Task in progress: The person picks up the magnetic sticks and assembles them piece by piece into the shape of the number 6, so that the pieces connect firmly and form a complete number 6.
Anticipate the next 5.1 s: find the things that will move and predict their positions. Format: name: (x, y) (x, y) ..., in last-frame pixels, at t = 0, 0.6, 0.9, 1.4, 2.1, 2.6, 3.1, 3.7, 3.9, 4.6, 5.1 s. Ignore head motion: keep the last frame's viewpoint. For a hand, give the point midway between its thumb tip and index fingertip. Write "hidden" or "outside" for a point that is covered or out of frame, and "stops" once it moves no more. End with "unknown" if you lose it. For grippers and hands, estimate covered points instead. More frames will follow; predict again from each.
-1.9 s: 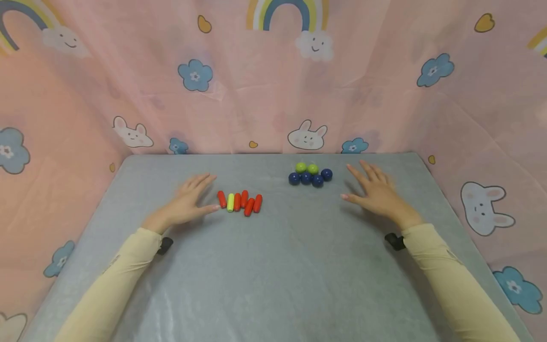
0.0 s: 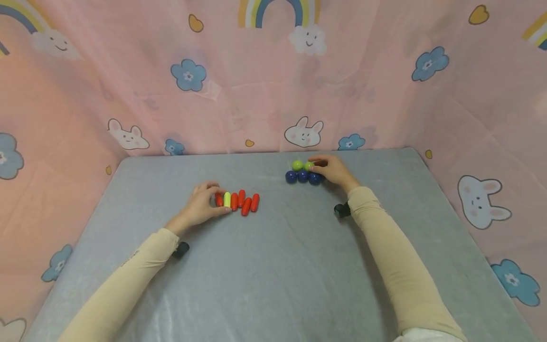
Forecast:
yellow-green magnetic stick: (227, 199) (225, 195) (224, 195) (225, 191) (241, 184) (264, 184) (283, 192) (293, 198) stops
green magnetic ball: (309, 166) (309, 166) (309, 166) (309, 166) (321, 162) (323, 172) (318, 191) (313, 197) stops
left hand: (237, 200) (234, 198) (234, 198) (235, 190) (249, 190) (271, 187) (290, 194) (299, 200) stops
right hand: (317, 164) (317, 164) (317, 163) (318, 161) (329, 158) (332, 169) (326, 186) (322, 194) (321, 195) stops

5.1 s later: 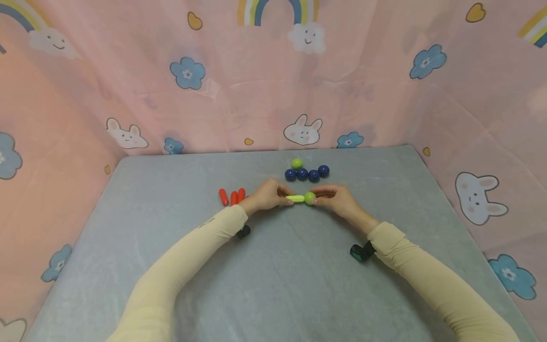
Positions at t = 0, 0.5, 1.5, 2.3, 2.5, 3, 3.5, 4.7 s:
green magnetic ball: (297, 163) (297, 163) (297, 164) (297, 163) (298, 163) (289, 157) (285, 168) (278, 199)
left hand: (302, 200) (297, 188) (303, 157) (304, 162) (304, 161) (297, 156) (293, 168) (287, 197)

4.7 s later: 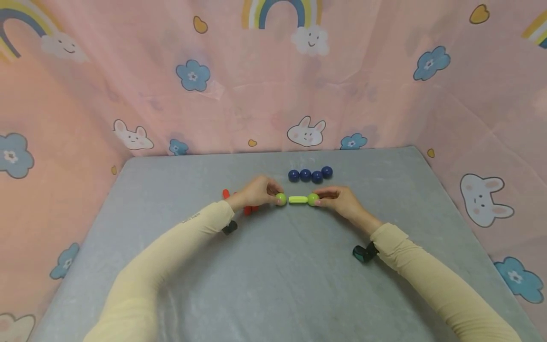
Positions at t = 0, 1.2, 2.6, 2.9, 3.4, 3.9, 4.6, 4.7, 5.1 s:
red magnetic stick: (227, 195) hidden (228, 198) (228, 198) (227, 198) (226, 196) (237, 189) (243, 191) (272, 207)
left hand: (291, 198) (275, 186) (235, 191) (236, 193) (236, 195) (235, 193) (247, 187) (253, 189) (279, 205)

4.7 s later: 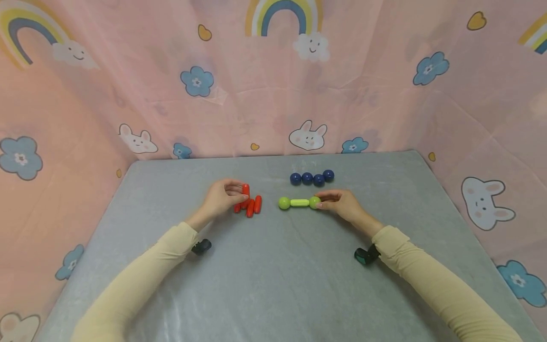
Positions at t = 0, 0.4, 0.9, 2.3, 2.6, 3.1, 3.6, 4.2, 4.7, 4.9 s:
red magnetic stick: (245, 194) (274, 209) (285, 222) stops
left hand: (255, 191) (281, 207) (293, 219) stops
right hand: (323, 199) (322, 199) (322, 199) (322, 199) (323, 199) (323, 199) (330, 192) (339, 173) stops

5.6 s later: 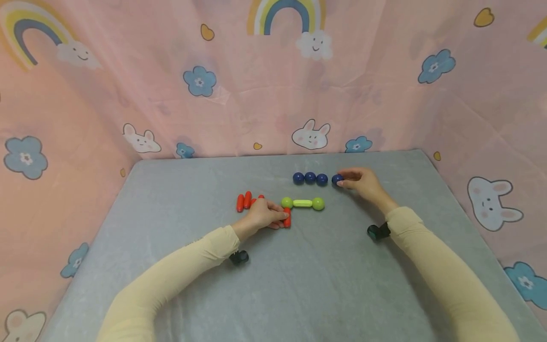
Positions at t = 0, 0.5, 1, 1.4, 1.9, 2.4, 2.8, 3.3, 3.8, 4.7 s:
dark blue magnetic ball: (338, 180) (336, 195) (322, 213) (307, 226) (296, 233) stops
left hand: (295, 215) (295, 216) (295, 215) (297, 215) (299, 215) (299, 215) (299, 215) (299, 214) (288, 202) (250, 197)
right hand: (345, 177) (343, 193) (330, 210) (314, 224) (303, 230) stops

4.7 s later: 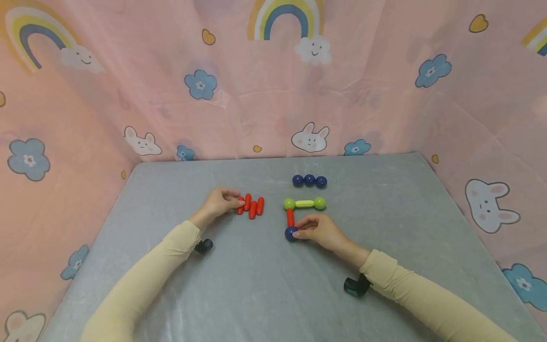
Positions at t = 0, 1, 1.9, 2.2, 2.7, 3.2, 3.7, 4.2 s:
red magnetic stick: (241, 205) (240, 205) (242, 201) (254, 206) (278, 234) (288, 250) stops
left hand: (250, 199) (250, 201) (251, 198) (264, 203) (286, 230) (296, 247) (297, 249) (300, 249)

